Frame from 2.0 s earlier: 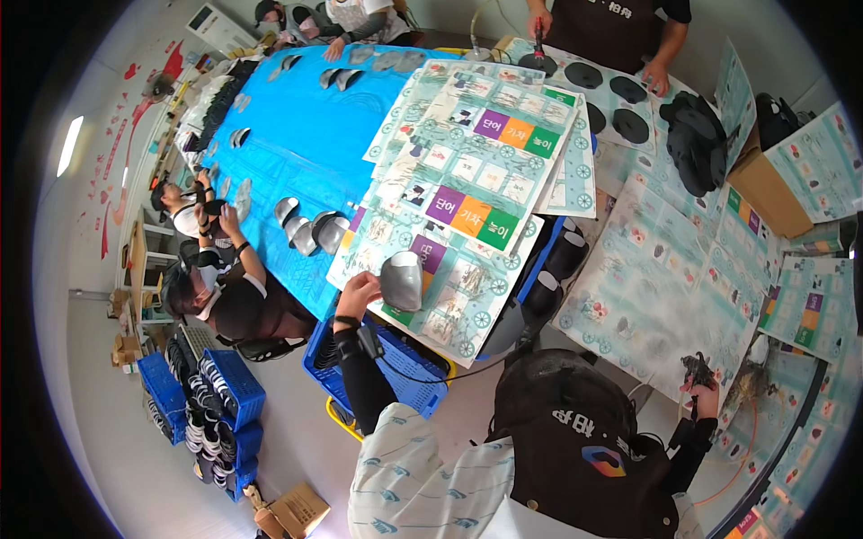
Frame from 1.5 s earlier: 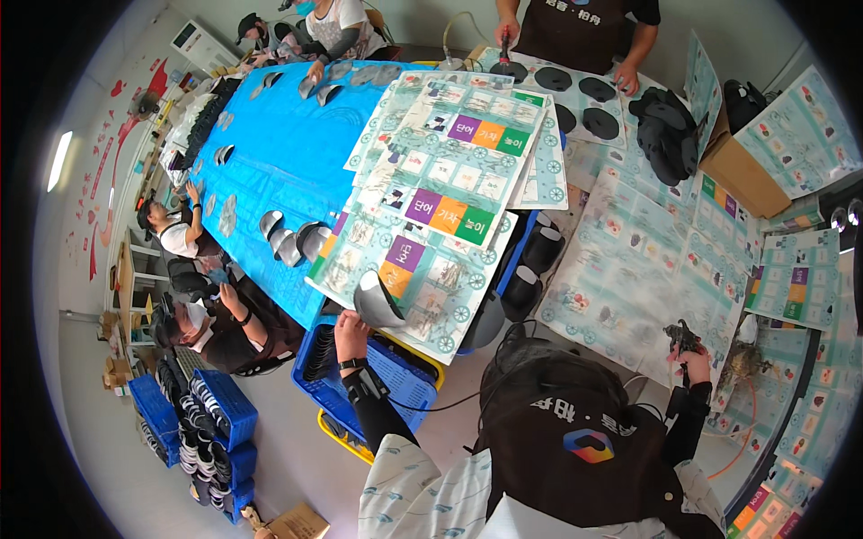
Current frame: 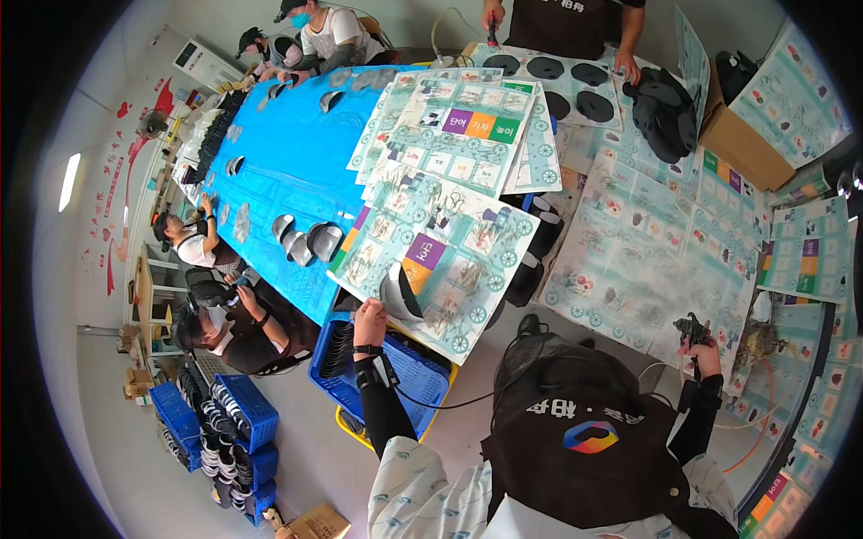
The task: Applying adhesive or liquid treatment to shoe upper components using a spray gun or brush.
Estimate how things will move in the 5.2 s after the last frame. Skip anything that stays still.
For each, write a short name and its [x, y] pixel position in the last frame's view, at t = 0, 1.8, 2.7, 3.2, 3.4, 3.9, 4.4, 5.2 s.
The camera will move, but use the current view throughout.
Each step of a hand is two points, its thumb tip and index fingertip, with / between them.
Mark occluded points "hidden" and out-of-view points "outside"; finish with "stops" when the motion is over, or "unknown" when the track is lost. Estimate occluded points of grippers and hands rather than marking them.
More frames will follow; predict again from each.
black and red spray gun: [693, 331] [698, 359] [691, 350] [682, 327] [678, 318] [682, 316] [687, 327] [673, 340]
black shoe toe cap: [401, 292] [383, 196] stops
black shoe toe cap: [525, 280] [522, 272] [538, 264] [649, 320] [647, 319] [651, 320] stops
left hand: [378, 297]/[379, 302] [527, 288]/[514, 274] [540, 280]/[532, 276] [644, 316]/[639, 304] stops
right hand: [693, 347]/[689, 339] [698, 376]/[696, 365] [691, 362]/[689, 355] [684, 337]/[683, 331] [680, 328]/[681, 320] [687, 325]/[684, 321] [689, 336]/[688, 334] [676, 351]/[672, 343]

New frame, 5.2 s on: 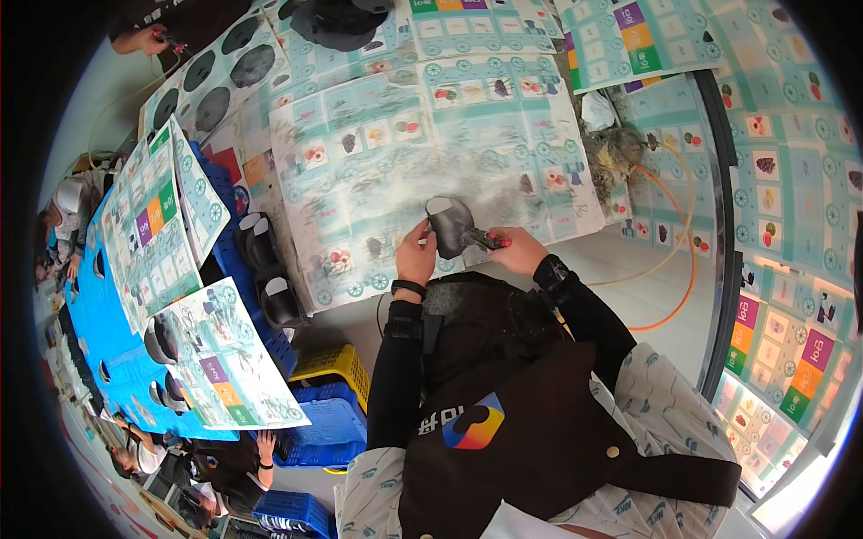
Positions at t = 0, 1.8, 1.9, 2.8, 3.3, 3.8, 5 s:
black and red spray gun: [481, 240] [459, 214] [457, 218] [521, 217] [516, 220] [506, 238] [536, 237]
black shoe toe cap: [449, 225] [439, 227] [439, 227] [449, 226] [183, 337] [172, 332] [174, 334]
left hand: [432, 230]/[426, 217] [391, 239]/[386, 233] [391, 239]/[386, 233] [438, 237]/[428, 235] [173, 346]/[168, 346] [156, 335]/[152, 325] [265, 281]/[259, 278]
right hand: [492, 252]/[485, 242] [466, 224]/[461, 209] [465, 225]/[461, 212] [522, 235]/[515, 223] [529, 238]/[514, 226] [521, 259]/[511, 244] [551, 256]/[541, 234]

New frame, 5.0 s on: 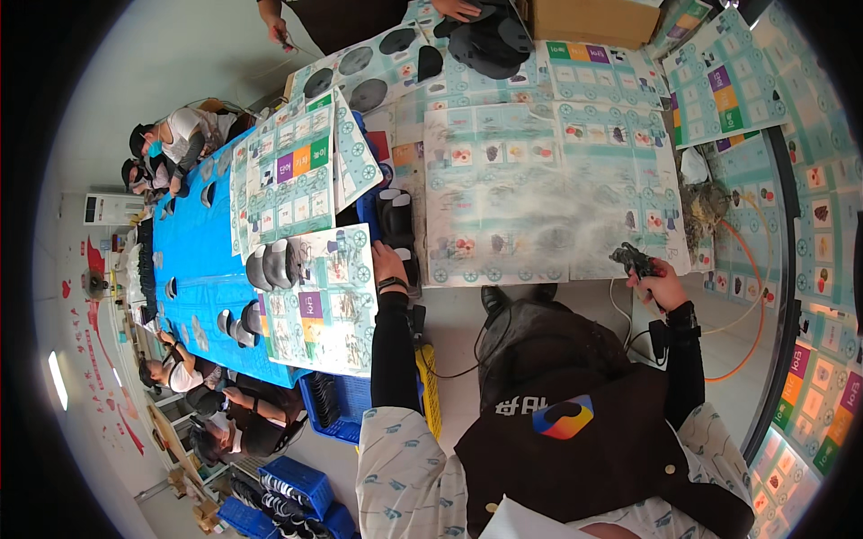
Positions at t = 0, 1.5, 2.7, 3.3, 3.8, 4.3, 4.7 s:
black and red spray gun: [632, 261] [620, 248] [578, 240] [589, 237] [581, 254] [585, 259] [593, 246]
black shoe toe cap: [403, 267] [466, 237] [555, 243] stops
left hand: [387, 250]/[381, 245] [452, 232]/[454, 213] [539, 246]/[535, 236] [543, 247]/[540, 234] [537, 246]/[535, 237] [537, 247]/[536, 236] [550, 246]/[544, 237]
right hand: [642, 279]/[637, 261] [629, 264]/[621, 256] [583, 245]/[582, 237] [595, 244]/[594, 241] [590, 259]/[587, 254] [590, 265]/[585, 254] [599, 254]/[597, 250]

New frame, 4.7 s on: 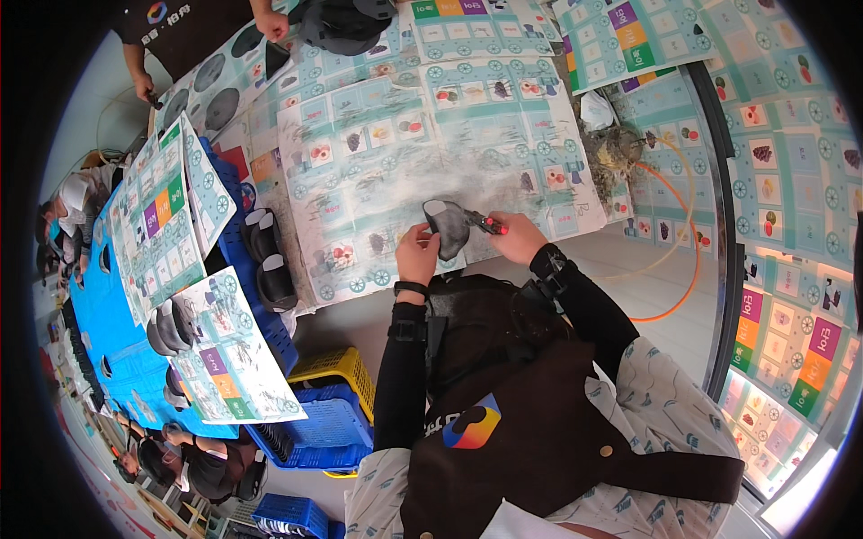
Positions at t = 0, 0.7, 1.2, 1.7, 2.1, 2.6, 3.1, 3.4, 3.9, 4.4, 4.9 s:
black and red spray gun: [485, 224] [459, 222] [453, 216] [449, 238] [478, 217] [522, 213] [496, 210] [502, 219] [524, 233] [538, 223] [500, 227]
black shoe toe cap: [446, 229] [436, 230] [432, 230] [432, 230] [438, 227] [324, 279] [194, 318] stops
black shoe toe cap: [276, 283] [276, 283] [276, 283] [276, 283] [276, 283] [276, 283] [276, 283] [276, 283] [285, 269] [288, 278] [438, 229]
left hand: [436, 232]/[428, 223] [415, 230]/[409, 226] [381, 244]/[376, 241] [383, 241]/[379, 239] [417, 230]/[410, 232] [304, 282]/[297, 281] [170, 328]/[171, 317] [295, 284]/[288, 270] [275, 261]/[272, 261] [269, 268]/[266, 267] [423, 219]/[411, 208]
right hand: [494, 231]/[492, 227] [468, 236]/[460, 228] [459, 228]/[451, 217] [460, 244]/[450, 234] [485, 230]/[479, 218] [534, 230]/[518, 218] [508, 229]/[492, 216] [513, 239]/[501, 226] [533, 253]/[524, 238] [548, 245]/[537, 229] [515, 244]/[507, 237]

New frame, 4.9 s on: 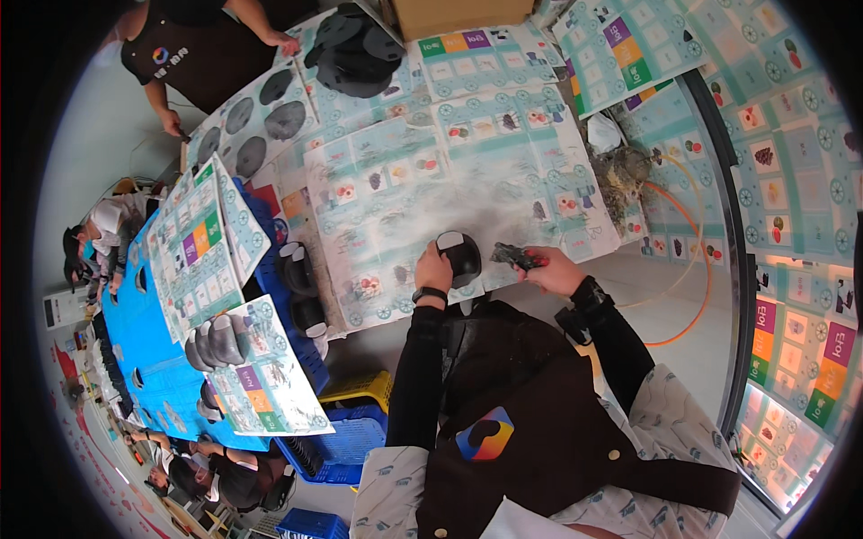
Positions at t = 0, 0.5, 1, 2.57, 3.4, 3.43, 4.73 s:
black and red spray gun: [512, 256] [479, 242] [484, 248] [499, 258] [479, 257] [477, 255] [463, 246]
left hand: [445, 250]/[434, 239] [443, 259]/[437, 250] [448, 258]/[444, 247] [449, 258]/[446, 250] [435, 254]/[430, 251] [434, 254]/[430, 251] [408, 262]/[406, 258]
right hand: [526, 272]/[520, 265] [485, 249]/[485, 242] [493, 254]/[494, 245] [508, 269]/[505, 258] [487, 268]/[479, 259] [485, 265]/[478, 257] [473, 254]/[467, 245]

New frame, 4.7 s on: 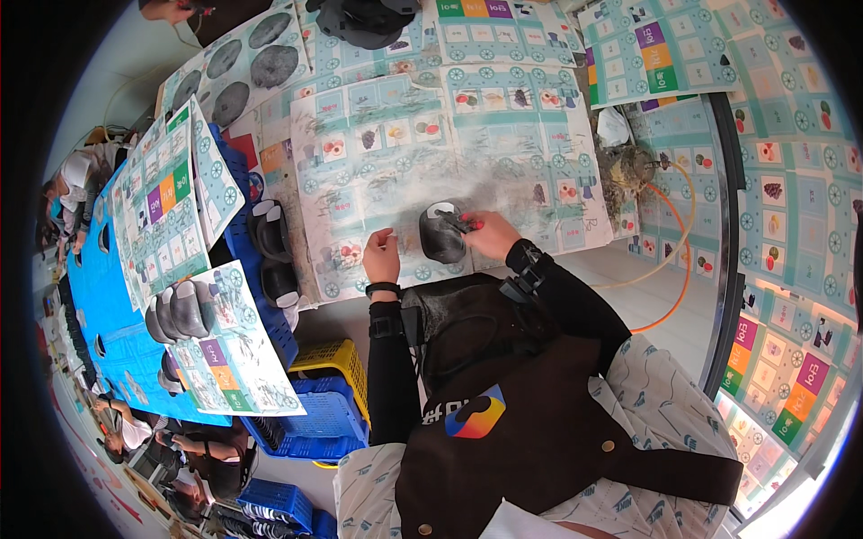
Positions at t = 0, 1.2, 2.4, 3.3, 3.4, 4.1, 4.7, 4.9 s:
black and red spray gun: [457, 222] [456, 228] [454, 241] [458, 243] [460, 244] [458, 230] [460, 229] [465, 237]
right hand: [467, 232]/[461, 221] [466, 238]/[457, 224] [466, 249]/[458, 235] [473, 246]/[467, 240] [473, 246]/[469, 242] [468, 239]/[458, 225] [469, 236]/[463, 222] [474, 243]/[466, 234]

